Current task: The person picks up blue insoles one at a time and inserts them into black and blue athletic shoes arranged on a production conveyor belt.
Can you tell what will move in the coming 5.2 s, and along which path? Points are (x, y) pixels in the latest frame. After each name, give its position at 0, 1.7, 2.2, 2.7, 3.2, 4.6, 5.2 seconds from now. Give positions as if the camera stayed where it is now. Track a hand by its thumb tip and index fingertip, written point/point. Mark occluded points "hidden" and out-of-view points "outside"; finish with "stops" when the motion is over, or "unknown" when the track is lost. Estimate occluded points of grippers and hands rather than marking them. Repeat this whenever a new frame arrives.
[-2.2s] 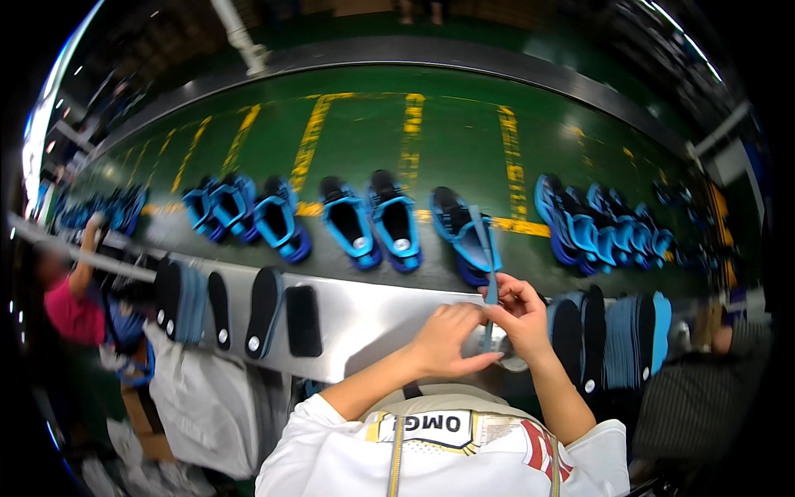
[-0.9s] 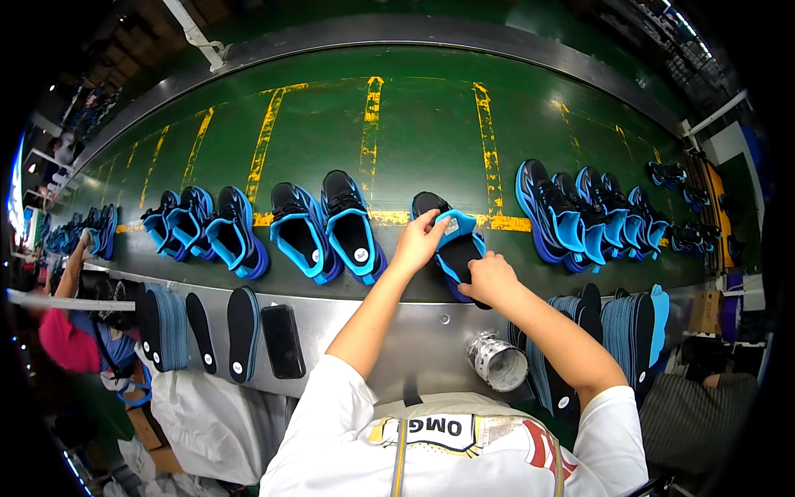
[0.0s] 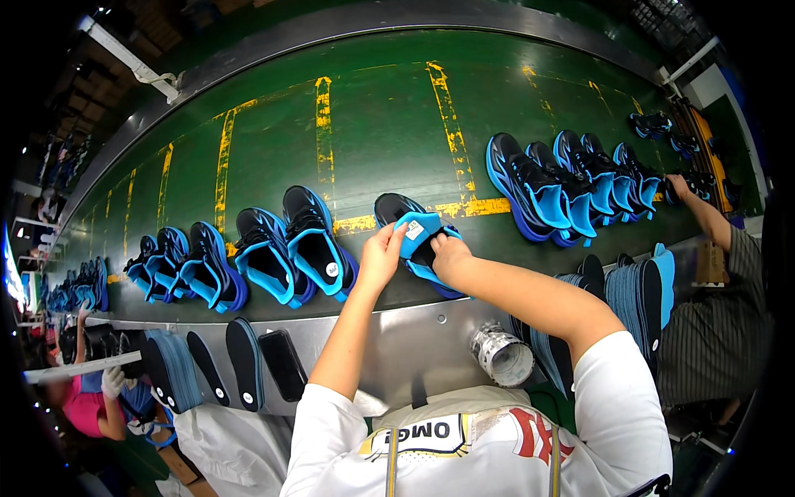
black and blue athletic shoe: (419, 242) (376, 276) (487, 343) stops
black and blue athletic shoe: (317, 242) (337, 258) (392, 327) stops
black and blue athletic shoe: (522, 189) (522, 189) (522, 189) (519, 190) (508, 209) (504, 210) (502, 211)
black and blue insole: hidden hidden (580, 326) (588, 326) (544, 221) (510, 211) (503, 217)
left hand: (405, 228)/(406, 234) (360, 289)/(343, 281) (440, 419)/(422, 418) (540, 182)/(527, 156) (509, 176)/(496, 172) (518, 187)/(503, 193) (518, 189)/(505, 194)
right hand: (447, 273)/(446, 263) (528, 330)/(528, 311) (577, 367)/(589, 357) (584, 376)/(602, 364) (572, 248)/(575, 247) (519, 229)/(518, 228) (520, 237)/(516, 234)

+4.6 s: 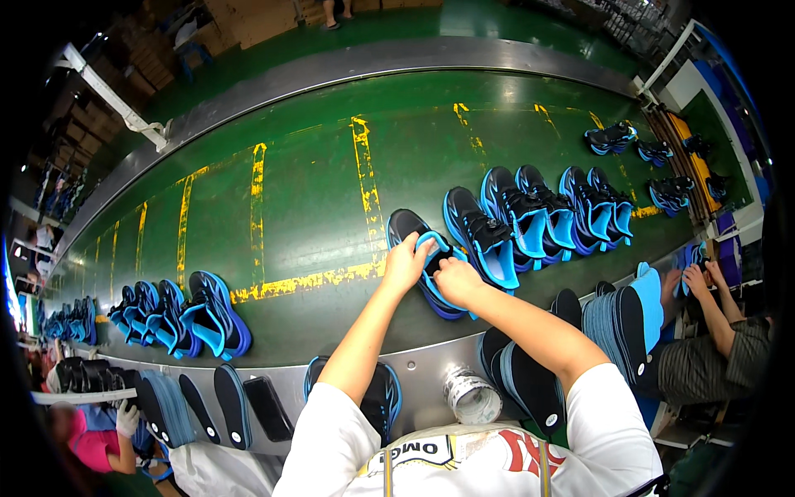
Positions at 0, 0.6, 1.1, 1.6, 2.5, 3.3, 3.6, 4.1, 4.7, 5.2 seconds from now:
black and blue athletic shoe: (426, 263) (426, 264) (427, 266) (428, 270) (371, 248) stops
black and blue insole: (436, 263) (432, 269) (438, 279) (448, 294) hidden (381, 252) stops
black and blue insole: hidden hidden hidden hidden (583, 345) (481, 247) (485, 257) (475, 253) (475, 256) (489, 262)
left hand: (430, 241)/(417, 248) (429, 243)/(418, 250) (434, 250)/(423, 234) (438, 286)/(434, 265) (413, 218)/(406, 197) (472, 221)/(459, 232) (473, 223)/(458, 221) (472, 225)/(461, 234) (465, 226)/(458, 209) (472, 254)/(468, 231)
right hand: (441, 283)/(442, 281) (445, 291)/(444, 286) (449, 312)/(462, 310) (474, 346)/(476, 340) (588, 380)/(605, 353) (484, 269)/(486, 265) (488, 283)/(497, 269) (478, 262)/(480, 262) (479, 273)/(480, 272) (497, 292)/(500, 284)

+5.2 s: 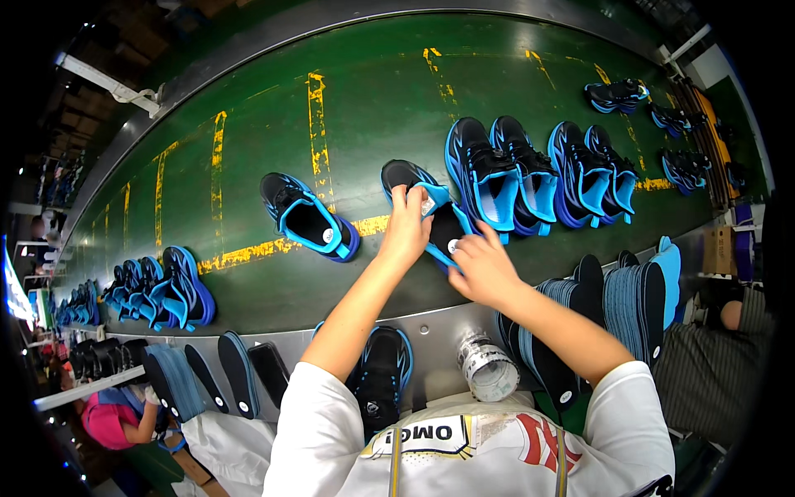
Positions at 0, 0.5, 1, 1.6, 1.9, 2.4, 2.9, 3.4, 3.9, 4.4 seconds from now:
black and blue athletic shoe: (429, 214) (406, 223) (409, 234) (368, 221) (368, 212) stops
black and blue athletic shoe: (482, 178) (482, 178) (482, 178) (482, 178) (482, 178) (490, 201) stops
black and blue athletic shoe: (523, 175) (523, 175) (555, 170) (548, 167) stops
black and blue insole: (445, 232) (403, 227) (410, 252) (371, 231) (371, 228) stops
black and blue insole: hidden hidden hidden (567, 337) (598, 318) (526, 218) (509, 207) (506, 213) (501, 209) (498, 210)
left hand: (430, 220)/(423, 194) (374, 204)/(370, 197) (330, 193)/(321, 194) (345, 196)/(352, 182) (458, 179)/(456, 141) (489, 164)/(479, 175) (498, 175)/(474, 166) (501, 176)/(485, 168) (497, 175)/(485, 169) (498, 179)/(483, 175)
right hand: (451, 268)/(458, 258) (485, 284)/(489, 256) (567, 214)/(561, 195) (557, 383)/(579, 348) (609, 359)/(622, 333) (548, 242)/(551, 243) (507, 224)/(516, 206) (518, 243)/(526, 211) (499, 223)/(503, 222) (497, 229)/(499, 227)

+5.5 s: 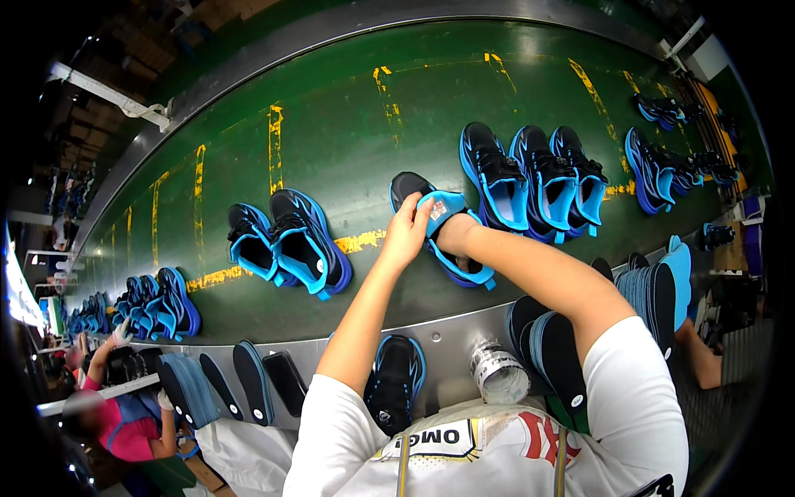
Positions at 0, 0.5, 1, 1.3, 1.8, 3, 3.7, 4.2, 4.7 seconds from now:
black and blue athletic shoe: (439, 229) (436, 224) (425, 226) (427, 226) (413, 223) (393, 242) (399, 239) (424, 250) (424, 250)
black and blue athletic shoe: (493, 178) (493, 178) (493, 178) (493, 178) (493, 178) (493, 178) (493, 178) (493, 178) (486, 216)
black and blue insole: (457, 252) (449, 249) (441, 245) (439, 245) (421, 240) (408, 264) (416, 270) (420, 265) (420, 265)
black and blue insole: hidden hidden hidden hidden hidden hidden hidden (628, 311) (653, 271)
left hand: (429, 203)/(423, 197) (454, 222)/(443, 204) (424, 208)/(415, 202) (441, 220)/(429, 203) (390, 221)/(391, 209) (409, 263)/(415, 250) (414, 272)/(412, 267) (478, 226)/(470, 194) (495, 194)/(476, 178)
right hand: (471, 265)/(435, 237) (427, 242)/(422, 229) (462, 286)/(492, 278) (470, 284)/(474, 269) (425, 288)/(426, 282) (430, 308)/(433, 305) (529, 311)/(526, 282) (624, 359)/(638, 328) (660, 293)/(662, 278)

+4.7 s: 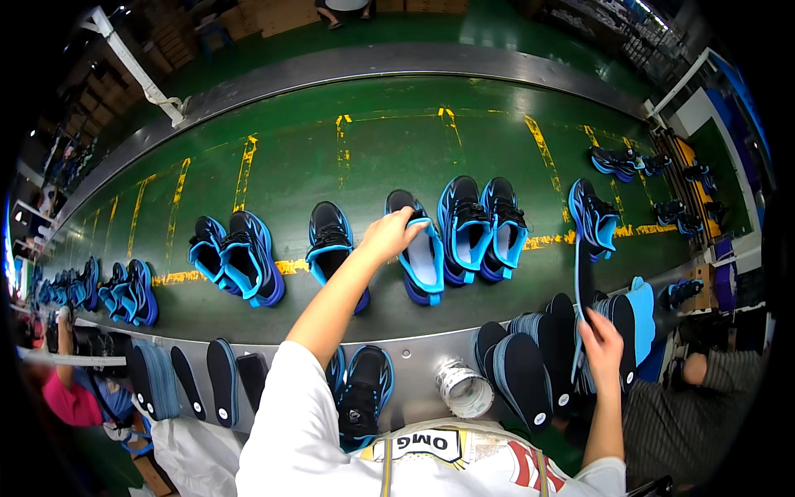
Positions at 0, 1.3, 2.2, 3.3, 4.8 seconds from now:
black and blue athletic shoe: (415, 246) (396, 250) (408, 264) (373, 246) (247, 257)
black and blue athletic shoe: (463, 230) (463, 230) (463, 230) (463, 230) (482, 255)
black and blue insole: (578, 304) hidden (413, 269) (379, 240) hidden
left hand: (423, 227)/(410, 212) (395, 230)/(396, 245) (406, 234)/(399, 240) (354, 197)/(346, 202) (482, 215)/(478, 231)
right hand: (584, 325)/(588, 311) (404, 274)/(406, 269) (423, 289)/(423, 284) (486, 283)/(497, 256) (530, 290)/(532, 290)

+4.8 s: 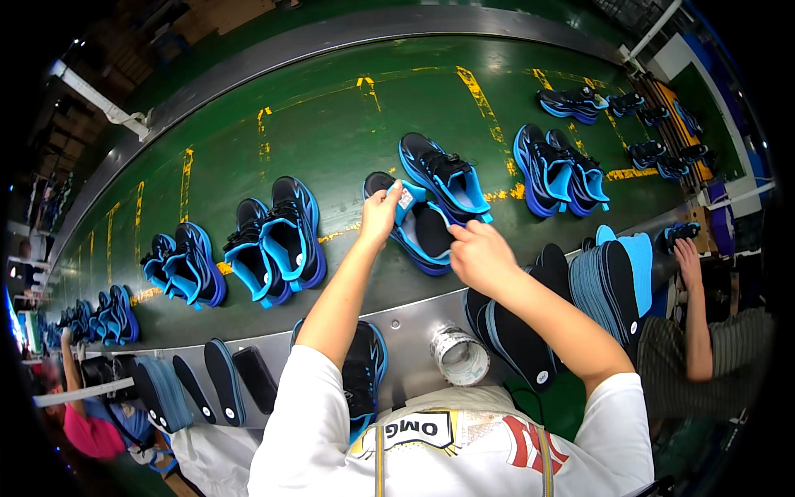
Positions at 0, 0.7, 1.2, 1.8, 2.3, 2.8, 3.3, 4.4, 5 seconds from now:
black and blue insole: (431, 231) (421, 224) (420, 224) (415, 231) (423, 245) (407, 240) (407, 240) hidden hidden
bright blue insole: hidden hidden hidden hidden hidden hidden (657, 267) (617, 256) (646, 267)
stack of bright blue insoles: (635, 263) (635, 263) (635, 263) (635, 263) (635, 263) (635, 263) (635, 263) (650, 262) (651, 255)
left hand: (398, 182)/(400, 199) (410, 192)/(401, 205) (406, 193)/(402, 208) (402, 195)/(387, 186) (411, 234)/(407, 220) (352, 205)/(346, 213) (502, 357)/(508, 345) (621, 267)/(621, 265) (642, 270)/(643, 271)
right hand: (457, 257)/(461, 257) (435, 247)/(439, 243) (428, 244)/(428, 239) (426, 263)/(440, 261) (454, 288)/(451, 276) (491, 291)/(496, 254) (663, 336)/(661, 330) (637, 269)/(643, 255) (639, 264)/(643, 247)

